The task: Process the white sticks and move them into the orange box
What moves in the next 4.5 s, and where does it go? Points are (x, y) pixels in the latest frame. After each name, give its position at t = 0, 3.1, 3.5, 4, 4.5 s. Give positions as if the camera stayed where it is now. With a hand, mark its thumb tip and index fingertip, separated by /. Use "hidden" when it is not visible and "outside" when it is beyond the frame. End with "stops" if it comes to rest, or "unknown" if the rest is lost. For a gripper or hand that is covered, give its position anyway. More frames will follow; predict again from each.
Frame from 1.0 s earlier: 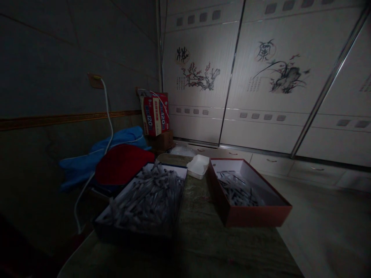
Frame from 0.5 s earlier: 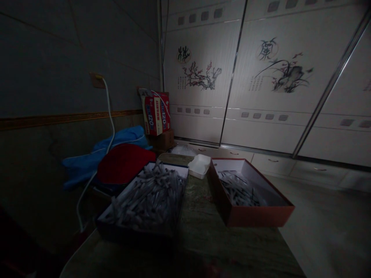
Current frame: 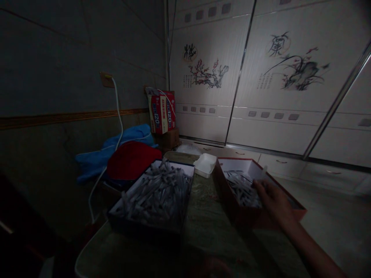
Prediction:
left hand: (234, 263)/(234, 277) (216, 230)/(214, 231) stops
right hand: (253, 184)/(252, 192) (238, 256)/(231, 250) (237, 254)/(232, 250) (238, 258)/(233, 252) (238, 257)/(232, 251)

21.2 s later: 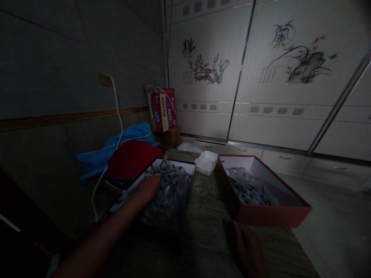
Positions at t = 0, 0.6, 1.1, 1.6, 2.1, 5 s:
white pen-like stick: hidden (228, 231) (215, 223) (213, 222) (213, 224) (213, 232)
left hand: (159, 182)/(162, 185) (216, 214)/(220, 220) unknown
right hand: (234, 225)/(229, 231) (240, 220)/(232, 235) (228, 232)/(228, 246) (225, 241)/(219, 241) (227, 244)/(224, 256) (236, 234)/(231, 243)

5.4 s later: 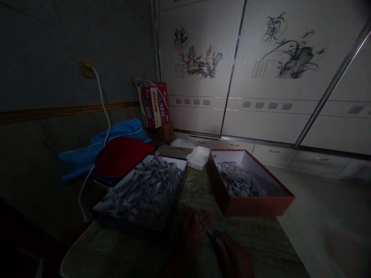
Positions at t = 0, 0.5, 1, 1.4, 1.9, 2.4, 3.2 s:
right hand: (218, 241)/(212, 243) (218, 239)/(216, 236) (220, 238)/(216, 239) (219, 237)/(216, 237) (219, 238)/(215, 239) stops

